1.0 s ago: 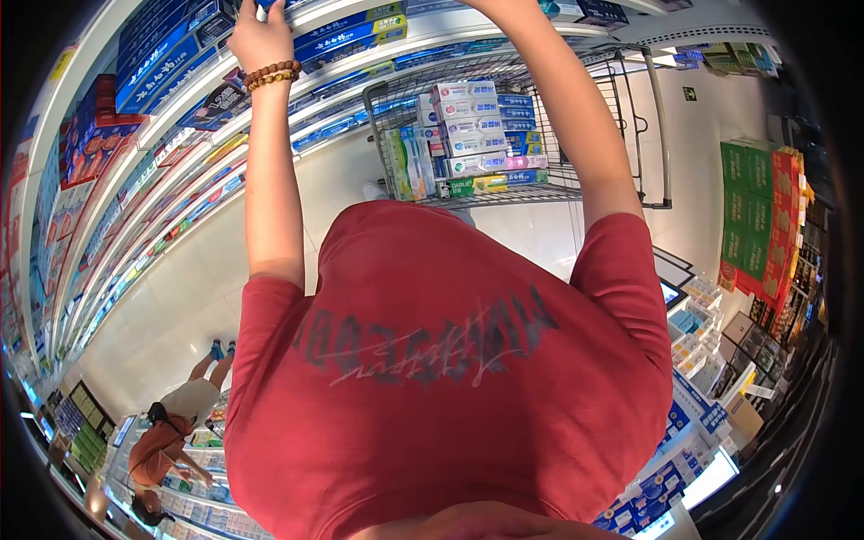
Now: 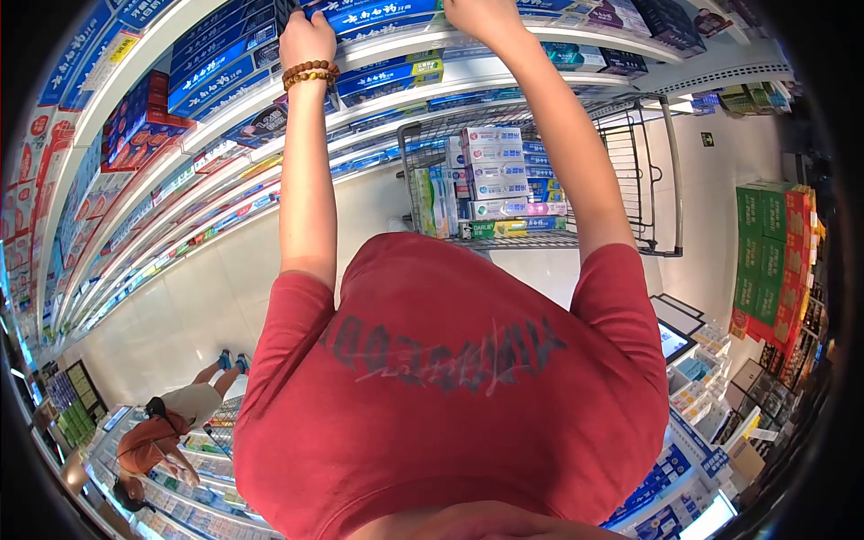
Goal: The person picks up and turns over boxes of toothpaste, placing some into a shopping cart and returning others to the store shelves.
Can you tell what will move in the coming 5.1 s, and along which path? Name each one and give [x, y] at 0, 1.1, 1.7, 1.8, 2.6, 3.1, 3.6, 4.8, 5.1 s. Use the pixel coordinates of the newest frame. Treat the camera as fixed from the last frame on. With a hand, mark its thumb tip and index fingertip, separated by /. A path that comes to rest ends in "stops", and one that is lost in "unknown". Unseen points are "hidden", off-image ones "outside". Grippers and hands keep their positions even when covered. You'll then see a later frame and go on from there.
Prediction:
blue and green toothpaste box: [537, 224] [537, 224] [529, 227] [528, 227] [525, 229] [531, 226] [534, 226] [454, 220] [435, 233]
left hand: [318, 10]/[305, 16] [314, 10]/[309, 18] [350, 60]/[333, 37] [392, 120]/[392, 108] [414, 319]/[405, 328] [467, 310]/[461, 315] [446, 320]/[441, 324] [338, 211]/[370, 194] [328, 208]/[360, 219]
right hand: outside outside [533, 47]/[516, 41] [566, 113]/[557, 112] [558, 216]/[555, 220] [564, 214]/[562, 220] [560, 223]/[568, 221] [554, 203]/[535, 177] [548, 202]/[517, 199]

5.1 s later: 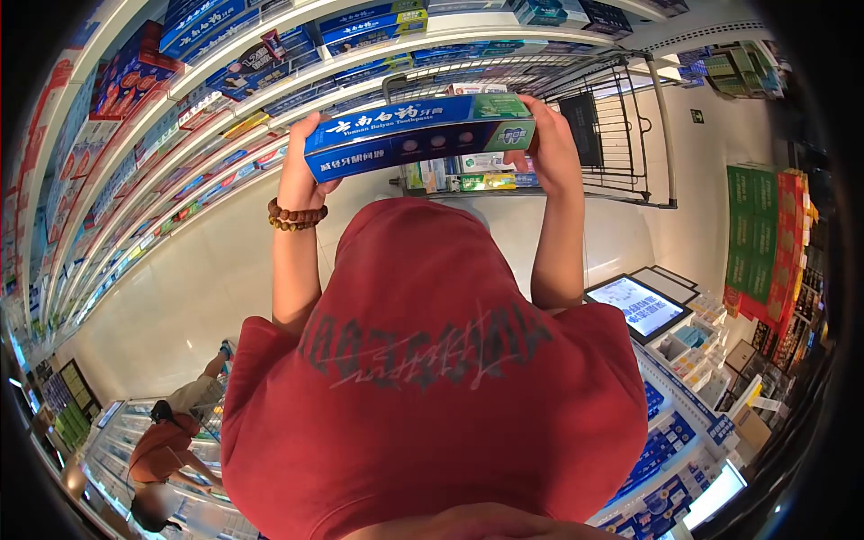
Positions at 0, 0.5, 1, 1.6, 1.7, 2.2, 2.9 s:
blue and green toothpaste box: [419, 132] [419, 142] [432, 132] [434, 87] [434, 81] outside outside
left hand: [308, 112]/[341, 125] [311, 121]/[341, 149] [343, 115]/[371, 135] [343, 77]/[369, 101] [341, 66]/[367, 90] [319, 18]/outside outside
right hand: [534, 98]/[503, 103] [523, 92]/[494, 126] [517, 92]/[499, 96] [515, 49]/[505, 68] [512, 37]/[502, 52] outside outside

